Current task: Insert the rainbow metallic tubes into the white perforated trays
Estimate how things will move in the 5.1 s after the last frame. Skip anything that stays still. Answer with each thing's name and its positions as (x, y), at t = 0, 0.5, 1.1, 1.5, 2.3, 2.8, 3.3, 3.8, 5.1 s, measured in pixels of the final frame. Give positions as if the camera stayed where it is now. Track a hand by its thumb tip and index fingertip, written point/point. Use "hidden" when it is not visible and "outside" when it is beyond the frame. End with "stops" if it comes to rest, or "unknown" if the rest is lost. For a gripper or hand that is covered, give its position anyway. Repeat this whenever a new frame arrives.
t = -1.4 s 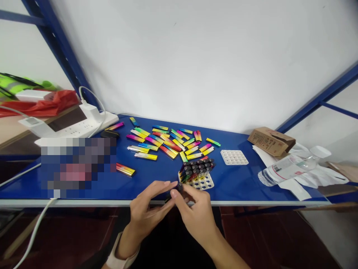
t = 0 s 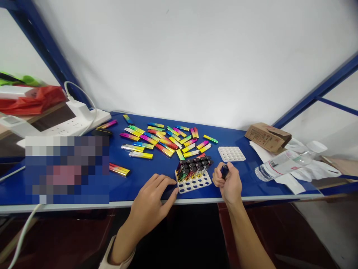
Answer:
blue metallic lighter tube: (224, 171) (216, 166) (211, 169) (208, 168) (208, 168) (208, 168) (208, 168) hidden hidden
red and gold metallic lighter tube: (119, 170) (119, 170) (119, 170) (119, 170) (148, 174) (166, 177) (174, 187) (205, 181) (215, 180)
left hand: (175, 189)/(176, 187) (175, 189)/(176, 187) (173, 186)/(174, 184) (162, 177)/(161, 168) (160, 178)/(161, 167) (161, 188)/(164, 177) (165, 195)/(169, 187) (177, 196)/(178, 176) (178, 192)/(177, 176)
right hand: (226, 162)/(221, 177) (215, 167)/(216, 169) (213, 173)/(216, 165) (211, 172)/(211, 165) (219, 170)/(219, 164) (171, 196)/(167, 188) (173, 192)/(172, 192) (212, 177)/(206, 174) (216, 168)/(212, 186)

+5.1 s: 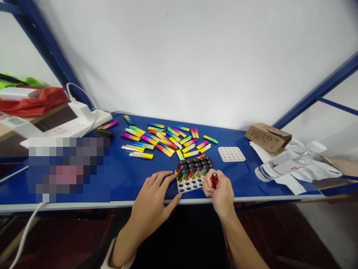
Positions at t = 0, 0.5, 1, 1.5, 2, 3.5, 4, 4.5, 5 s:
red and gold metallic lighter tube: (214, 180) (214, 179) (199, 186) (184, 182) (181, 178) stops
yellow and silver metallic lighter tube: (142, 155) (142, 155) (142, 155) (142, 155) (139, 155) (182, 206) (206, 179) (210, 179) (210, 180)
left hand: (178, 192)/(177, 176) (178, 191)/(177, 176) (178, 192)/(177, 176) (176, 193)/(177, 176) (161, 175)/(159, 160) (184, 218)/(186, 196) (172, 185)/(174, 172) (171, 183)/(172, 181) (171, 182)/(172, 181)
right hand: (215, 168)/(211, 186) (219, 168)/(209, 185) (198, 192)/(196, 187) (186, 190)/(182, 180) (188, 188)/(183, 176) (177, 200)/(179, 205) (209, 171)/(201, 171) (219, 168)/(201, 184) (212, 169)/(207, 188)

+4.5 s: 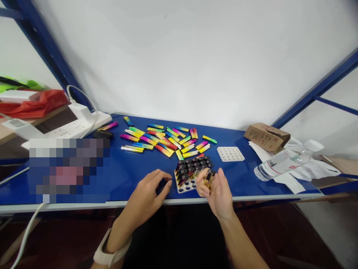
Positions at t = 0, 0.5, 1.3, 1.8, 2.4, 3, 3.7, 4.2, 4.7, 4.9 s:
yellow and silver metallic lighter tube: (208, 179) (209, 179) (201, 184) (193, 180) (188, 178) (188, 178) hidden hidden hidden hidden
silver and gold metallic lighter tube: (132, 149) (132, 149) (132, 149) (132, 149) (130, 148) (142, 167) (189, 187) (218, 175) stops
left hand: (171, 183)/(171, 181) (170, 182)/(171, 181) (170, 182)/(171, 181) (170, 182)/(171, 180) (152, 162)/(144, 149) (145, 168)/(146, 160) (176, 199)/(182, 185) (169, 183)/(172, 178) stops
right hand: (218, 167)/(200, 184) (211, 169)/(206, 187) (198, 188)/(199, 186) (192, 184)/(190, 176) (191, 183)/(194, 172) (194, 187)/(195, 180) (188, 188)/(181, 189) (217, 168)/(211, 170) (219, 167)/(215, 183) (220, 167)/(215, 183)

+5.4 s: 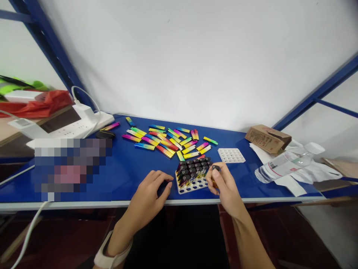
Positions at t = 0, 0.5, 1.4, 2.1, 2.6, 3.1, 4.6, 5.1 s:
silver and gold metallic lighter tube: (215, 174) (202, 178) (195, 176) (195, 176) hidden hidden hidden hidden
red and gold metallic lighter tube: (164, 151) (164, 151) (166, 153) (155, 170) (160, 176) (193, 193) (216, 176) (211, 170)
white perforated tray holding tubes: (193, 179) (193, 179) (193, 179) (193, 179) (193, 179) (193, 179) (187, 175) (187, 176)
left hand: (170, 184)/(173, 182) (170, 183)/(173, 182) (172, 171)/(173, 159) (157, 176)/(158, 173) (155, 182)/(158, 177) (181, 203)/(180, 192) (177, 181)/(172, 159) (181, 185)/(172, 158)
right hand: (215, 169)/(210, 173) (205, 183)/(200, 176) (202, 183)/(202, 173) (188, 203)/(190, 208) (178, 198)/(174, 202) (193, 191)/(182, 188) (218, 167)/(212, 182) (208, 172)/(208, 171)

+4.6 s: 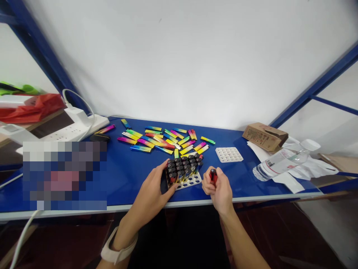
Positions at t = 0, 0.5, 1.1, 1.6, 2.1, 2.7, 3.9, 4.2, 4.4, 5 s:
red and gold metallic lighter tube: (213, 176) (208, 171) (195, 173) (192, 173) (192, 173) hidden hidden hidden hidden hidden
red and gold metallic lighter tube: (200, 158) (200, 158) (200, 158) (200, 158) (201, 158) (208, 167) (212, 169) (213, 171) (218, 173) (219, 173)
right hand: (215, 167)/(210, 183) (204, 173)/(205, 172) (197, 179)/(194, 170) (202, 175)/(197, 165) (202, 173)/(196, 163) (209, 167)/(207, 166) (209, 165)/(209, 172) (216, 162)/(206, 173) (220, 162)/(215, 180) (222, 163)/(216, 179)

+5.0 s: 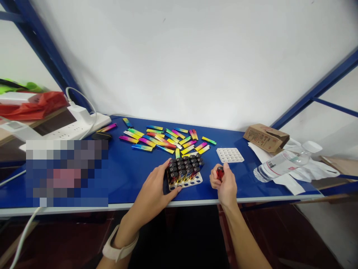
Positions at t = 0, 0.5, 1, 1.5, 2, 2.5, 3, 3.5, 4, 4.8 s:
red and gold metallic lighter tube: (220, 173) (217, 171) (206, 168) (201, 171) (200, 170) (200, 170) hidden hidden hidden hidden
silver and gold metallic lighter tube: (204, 149) (204, 149) (204, 149) (204, 149) (204, 150) (211, 160) (213, 163) (215, 165) (217, 169) (213, 177)
right hand: (223, 163)/(217, 179) (223, 162)/(212, 173) (207, 171)/(205, 166) (203, 175)/(204, 169) (205, 164)/(200, 153) (209, 161)/(210, 157) (215, 165)/(213, 158) (215, 161)/(210, 162) (215, 166)/(215, 167) (212, 166)/(210, 182)

